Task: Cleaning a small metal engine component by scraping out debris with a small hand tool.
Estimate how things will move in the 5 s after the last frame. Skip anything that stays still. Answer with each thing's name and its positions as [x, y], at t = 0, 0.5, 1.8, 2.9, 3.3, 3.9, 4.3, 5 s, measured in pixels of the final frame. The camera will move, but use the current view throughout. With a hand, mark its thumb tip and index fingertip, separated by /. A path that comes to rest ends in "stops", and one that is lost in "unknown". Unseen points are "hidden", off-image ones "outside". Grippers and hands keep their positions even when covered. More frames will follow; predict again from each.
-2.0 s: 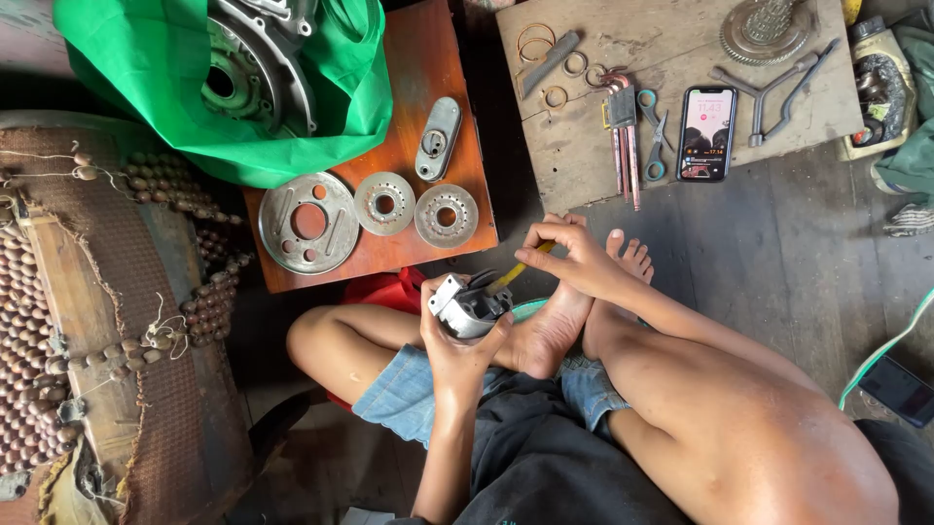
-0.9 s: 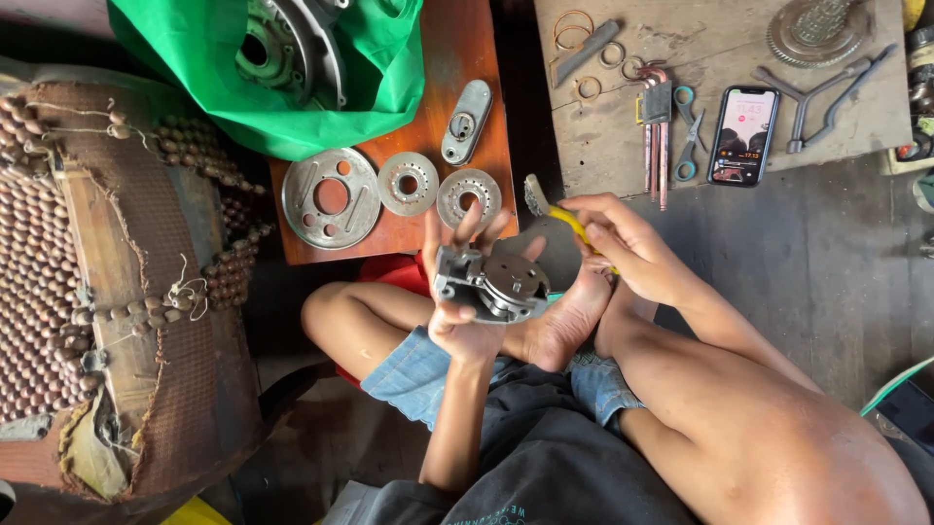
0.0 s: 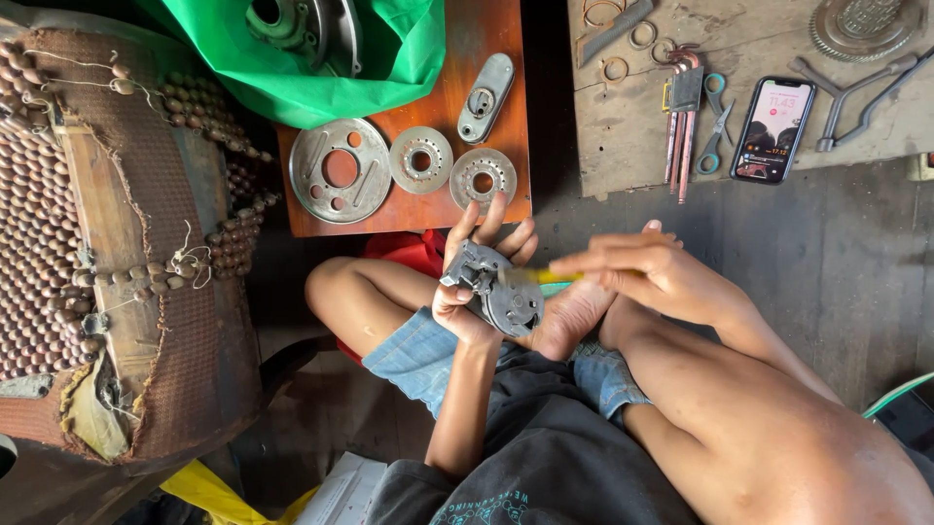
small yellow-handled wire brush: [555, 274] [553, 271] [555, 278] [555, 276] [549, 306] [553, 311] [552, 300] [555, 302]
left hand: [465, 300]/[470, 202] [462, 298]/[469, 200] [476, 274]/[501, 189] [478, 280]/[515, 206] [479, 279]/[517, 205] [478, 279]/[514, 205] [477, 279]/[516, 202] [478, 287]/[523, 210]
right hand: [598, 276]/[557, 269] [591, 273]/[554, 266] [590, 279]/[558, 274] [584, 275]/[558, 272] [579, 302]/[550, 299] stops

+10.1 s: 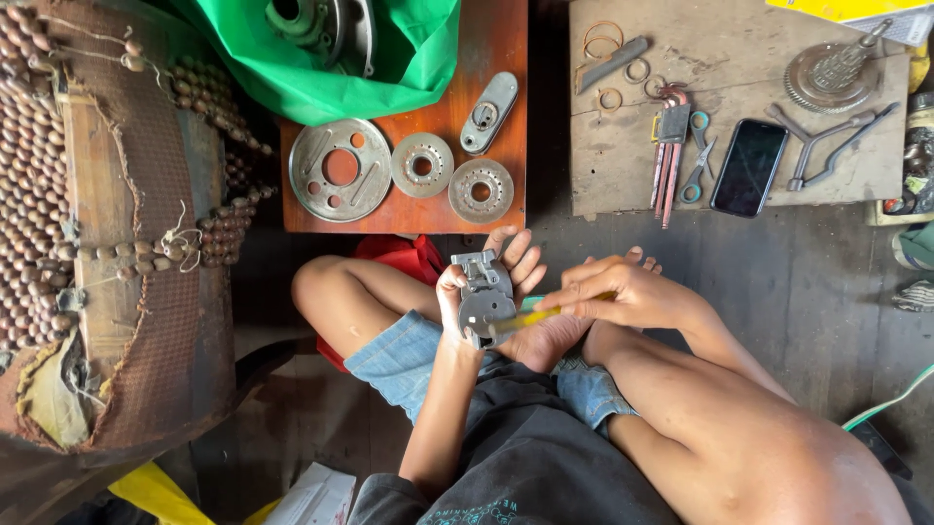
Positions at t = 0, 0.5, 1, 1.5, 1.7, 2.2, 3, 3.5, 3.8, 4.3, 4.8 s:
left hand: [461, 283]/[509, 222] [458, 280]/[508, 220] [461, 282]/[509, 224] [461, 283]/[510, 223] [459, 283]/[508, 224] [461, 284]/[505, 233] [465, 284]/[506, 233] [468, 280]/[512, 232] [476, 277]/[521, 240] [486, 274]/[523, 240] [489, 276]/[522, 242]
right hand: [569, 310]/[538, 303] [574, 298]/[547, 289] [575, 298]/[544, 292] [576, 296]/[544, 289] [574, 295]/[544, 286] [571, 297]/[541, 289] [570, 298]/[543, 290] [562, 306]/[533, 302] [563, 303]/[535, 299] [567, 296]/[558, 290] [566, 300]/[560, 296]

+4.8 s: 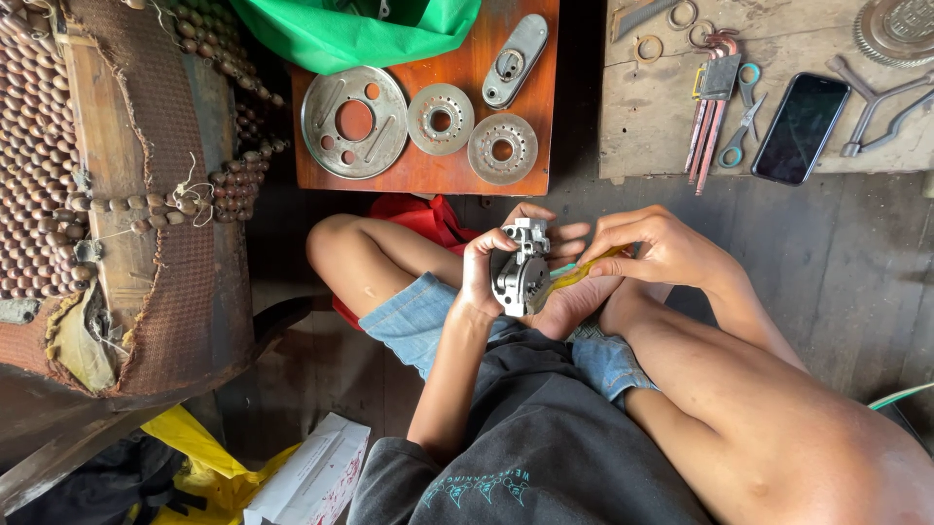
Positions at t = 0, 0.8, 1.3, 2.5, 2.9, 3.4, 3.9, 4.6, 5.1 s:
metal engine component with round plate: [521, 267] [515, 281] [522, 274] [536, 275] [534, 276] [527, 278] [519, 277] [542, 280] [541, 276]
left hand: [511, 246]/[547, 211] [505, 255]/[552, 214] [514, 249]/[560, 217] [535, 254]/[580, 234] [532, 246]/[577, 226] [526, 249]/[572, 230] [519, 246]/[559, 226] [542, 244]/[576, 230] [539, 236]/[563, 223]
right hand: [591, 275]/[585, 270] [581, 291]/[581, 283] [583, 278]/[587, 265] [584, 282]/[599, 263] [589, 277]/[604, 256] [583, 275]/[602, 251] [574, 268]/[595, 246] [590, 272]/[604, 241] [584, 276]/[596, 247]

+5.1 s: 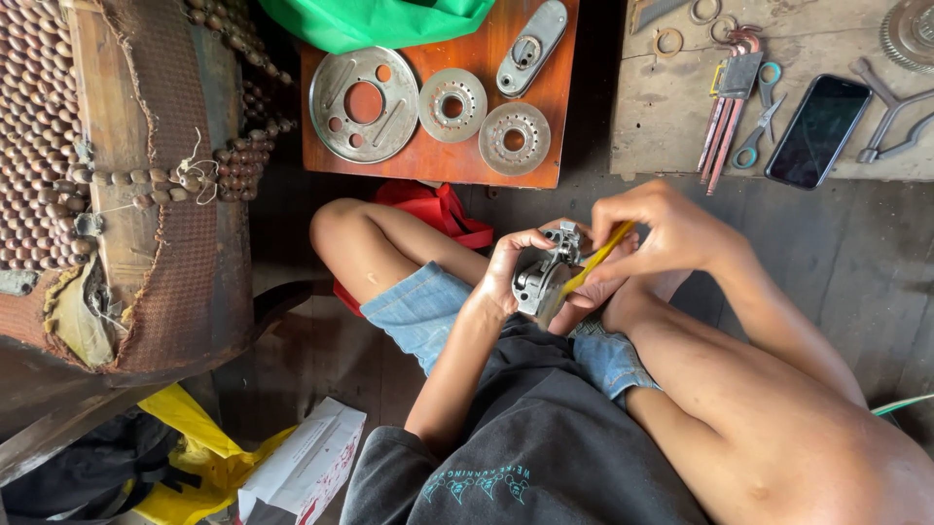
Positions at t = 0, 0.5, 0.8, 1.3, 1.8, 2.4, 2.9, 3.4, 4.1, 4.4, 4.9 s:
metal engine component with round plate: [546, 274] [554, 279] [534, 267] [537, 272] [521, 267] [533, 267] [541, 276] [538, 273] [549, 274] [546, 269] [543, 276]
small yellow-handled wire brush: [591, 264] [583, 278] [590, 276] [585, 248] [575, 252] [580, 258] [582, 266] [588, 269] [589, 278] [595, 267] [590, 273]
left hand: [546, 233]/[570, 222] [562, 245]/[589, 227] [540, 225]/[567, 216] [558, 296]/[568, 245] [531, 226]/[556, 227] [541, 228]/[559, 224] [552, 233]/[569, 229] [533, 243]/[564, 223] [547, 236]/[576, 224] [543, 233]/[575, 220] [542, 242]/[575, 223]
right hand: [593, 276]/[606, 247] [584, 288]/[602, 262] [584, 293]/[599, 259] [579, 255]/[605, 235] [571, 257]/[601, 238] [572, 266]/[597, 245] [576, 275]/[599, 248] [581, 282]/[606, 257] [583, 291]/[611, 266] [595, 273]/[626, 254] [584, 284]/[616, 263]

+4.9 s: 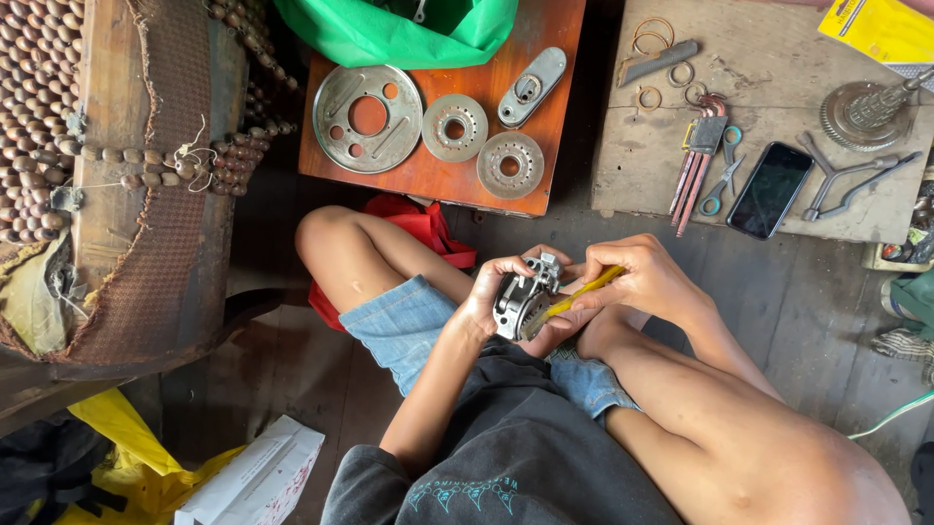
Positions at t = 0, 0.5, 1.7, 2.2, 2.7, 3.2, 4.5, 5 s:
metal engine component with round plate: [525, 299] [521, 288] [498, 259] [501, 262] [504, 266] [500, 268] [492, 266] [492, 264]
small yellow-handled wire brush: [578, 295] [578, 288] [557, 255] stops
left hand: [527, 266]/[559, 251] [522, 260]/[554, 243] [482, 246]/[486, 223] [484, 250]/[485, 227] [487, 253]/[496, 223] [480, 255]/[491, 220] [469, 254]/[482, 216] [470, 256]/[482, 215]
right hand: [572, 304]/[602, 286] [563, 300]/[588, 282] [579, 254]/[553, 242] [580, 253]/[553, 240] [575, 260]/[550, 243] [574, 261]/[550, 247] stops

